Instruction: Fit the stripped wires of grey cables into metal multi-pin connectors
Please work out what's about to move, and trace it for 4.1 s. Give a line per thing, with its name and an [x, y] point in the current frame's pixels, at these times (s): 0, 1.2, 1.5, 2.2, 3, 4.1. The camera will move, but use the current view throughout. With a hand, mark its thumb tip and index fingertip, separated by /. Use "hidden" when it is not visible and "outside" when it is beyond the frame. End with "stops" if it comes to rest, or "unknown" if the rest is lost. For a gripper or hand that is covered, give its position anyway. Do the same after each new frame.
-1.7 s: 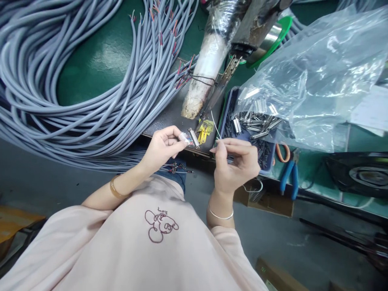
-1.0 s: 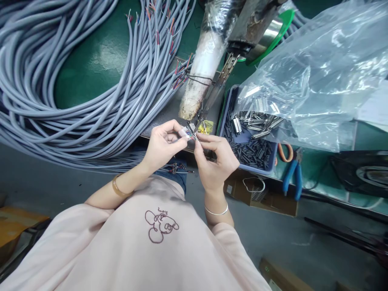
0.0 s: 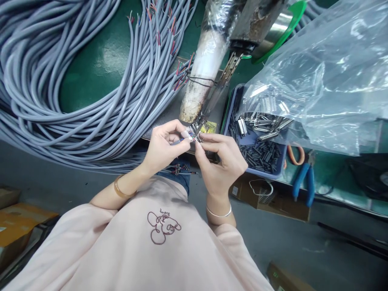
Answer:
grey cable with stripped coloured wires: [184, 137] [176, 171] [174, 170] [180, 166] [181, 142] [178, 144]
metal multi-pin connector: [194, 133] [192, 164] [187, 163] [188, 160] [192, 138] [194, 137]
thin silver solder wire: hidden [213, 138] [214, 126] [213, 125] [211, 124] [211, 121]
left hand: [192, 142]/[185, 141] [184, 175]/[181, 162] [186, 178]/[184, 171] [198, 177]/[184, 169] [189, 148]/[182, 148] [189, 145]/[186, 142]
right hand: [198, 143]/[198, 150] [192, 162]/[198, 169] [189, 161]/[196, 167] [198, 168]/[194, 169] [198, 152]/[196, 158] [198, 149]/[196, 153]

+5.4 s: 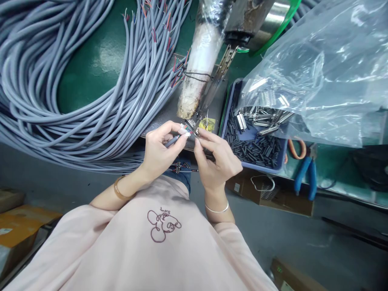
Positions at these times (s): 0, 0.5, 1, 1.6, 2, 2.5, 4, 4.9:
grey cable with stripped coloured wires: [177, 137] [181, 146] [172, 162] [185, 171] [177, 158] [182, 158] [176, 158] [178, 140]
metal multi-pin connector: [192, 128] [198, 141] [190, 151] [195, 165] [187, 154] [190, 151] [187, 152] [188, 135]
left hand: [186, 136]/[184, 139] [185, 152]/[190, 150] [175, 165]/[180, 152] [181, 177]/[190, 179] [188, 164]/[185, 165] [190, 161]/[192, 162] [185, 165]/[179, 165] [189, 145]/[177, 144]
right hand: [196, 141]/[193, 144] [216, 150]/[214, 151] [177, 165]/[176, 164] [251, 135]/[250, 139] [252, 136]/[252, 140] [204, 159]/[203, 162] [191, 160]/[190, 155] [195, 148]/[199, 153]

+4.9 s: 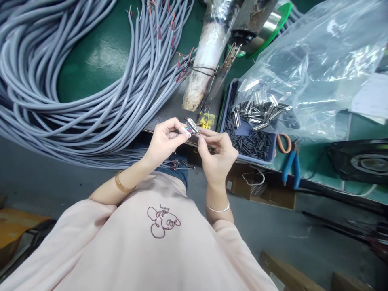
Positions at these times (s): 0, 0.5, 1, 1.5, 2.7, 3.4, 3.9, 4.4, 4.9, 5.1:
grey cable with stripped coloured wires: [183, 131] [185, 123] [186, 122] [185, 123] [185, 123] [187, 135] [184, 151] [182, 163] hidden hidden
metal multi-pin connector: [193, 126] [196, 119] [197, 119] [194, 119] [194, 119] [198, 131] [195, 149] [194, 161] hidden hidden
grey cable with stripped coloured wires: hidden hidden hidden hidden hidden hidden hidden hidden [160, 87] [147, 79]
thin silver solder wire: hidden hidden hidden hidden hidden hidden [213, 119] [268, 158] [251, 117] [245, 105]
left hand: [194, 135]/[181, 135] [197, 128]/[183, 128] [199, 127]/[185, 127] [196, 129]/[184, 129] [197, 129]/[185, 128] [190, 139]/[192, 143] [200, 154]/[186, 154] [186, 167]/[186, 171] [157, 103]/[163, 104] [152, 95]/[147, 95]
right hand: [199, 138]/[202, 144] [200, 131]/[203, 136] [201, 130]/[203, 135] [207, 132]/[206, 134] [201, 131]/[201, 135] [206, 139]/[205, 143] [198, 145]/[200, 151] [254, 172]/[249, 153] [218, 166]/[223, 176] [248, 138]/[252, 146]

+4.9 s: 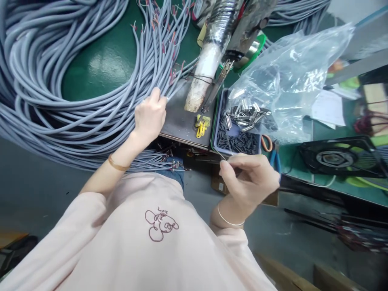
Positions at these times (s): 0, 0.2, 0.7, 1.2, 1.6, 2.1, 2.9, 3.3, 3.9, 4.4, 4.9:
grey cable with stripped coloured wires: [164, 91] [154, 82] [210, 184] [175, 134] [186, 138] [195, 141] [193, 140] [194, 140] [193, 141] [191, 139] [193, 142]
metal multi-pin connector: hidden hidden [237, 126] [239, 136] [242, 149] [217, 140] [205, 147] [213, 139] [210, 140] [209, 140] [206, 139]
thin silver solder wire: [243, 118] [237, 108] [228, 92] hidden hidden hidden hidden hidden hidden hidden hidden
left hand: [161, 105]/[165, 106] [158, 97]/[153, 96] [212, 195]/[216, 186] [182, 137]/[173, 136] [190, 143]/[185, 138] [201, 148]/[191, 141] [202, 146]/[191, 140] [201, 148]/[190, 142] [199, 149]/[192, 144] [200, 145]/[190, 141] [203, 150]/[192, 147]
right hand: [220, 157]/[225, 166] [241, 136]/[244, 143] [237, 130]/[241, 132] unknown

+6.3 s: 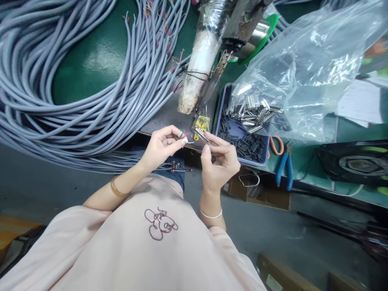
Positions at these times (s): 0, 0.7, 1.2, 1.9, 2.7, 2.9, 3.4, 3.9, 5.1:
grey cable with stripped coloured wires: [180, 137] [178, 144] [182, 140] [177, 132] [181, 139] [184, 140] [180, 138] [180, 135] [179, 129]
metal multi-pin connector: [202, 135] [207, 138] [200, 137] [201, 132] [204, 138] [199, 137] [208, 138] [199, 136] [195, 130]
left hand: [194, 143]/[182, 141] [179, 151]/[175, 150] [191, 147]/[182, 145] [189, 136]/[181, 135] [192, 148]/[184, 143] [195, 149]/[186, 144] [196, 145]/[184, 142] [195, 140]/[184, 139] [192, 132]/[182, 135]
right hand: [204, 146]/[205, 152] [207, 147]/[208, 151] [204, 148]/[203, 150] [203, 141]/[203, 148] [204, 147]/[204, 149] [196, 149]/[195, 147] [208, 151]/[207, 151] [200, 146]/[200, 151] [197, 141]/[197, 147]

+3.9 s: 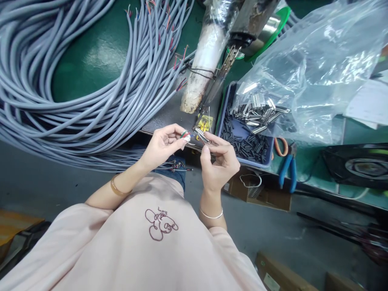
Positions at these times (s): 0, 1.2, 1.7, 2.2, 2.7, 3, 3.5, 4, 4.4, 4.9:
metal multi-pin connector: [202, 136] [198, 130] [196, 131] [196, 133] [197, 130] [198, 129] [199, 133] [197, 140] [197, 138] [195, 131]
left hand: [199, 141]/[186, 139] [194, 132]/[184, 134] [195, 133]/[184, 136] [193, 141]/[184, 139] [193, 135]/[181, 134] [195, 132]/[183, 132] [192, 137]/[186, 135] [185, 139]/[184, 132] [193, 146]/[183, 143] [198, 137]/[182, 138]
right hand: [203, 146]/[203, 152] [200, 141]/[200, 148] [199, 143]/[199, 148] [201, 141]/[201, 146] [198, 140]/[198, 145] [198, 137]/[198, 142] [198, 141]/[199, 146] [196, 146]/[194, 152] [199, 144]/[200, 149] [198, 141]/[198, 147]

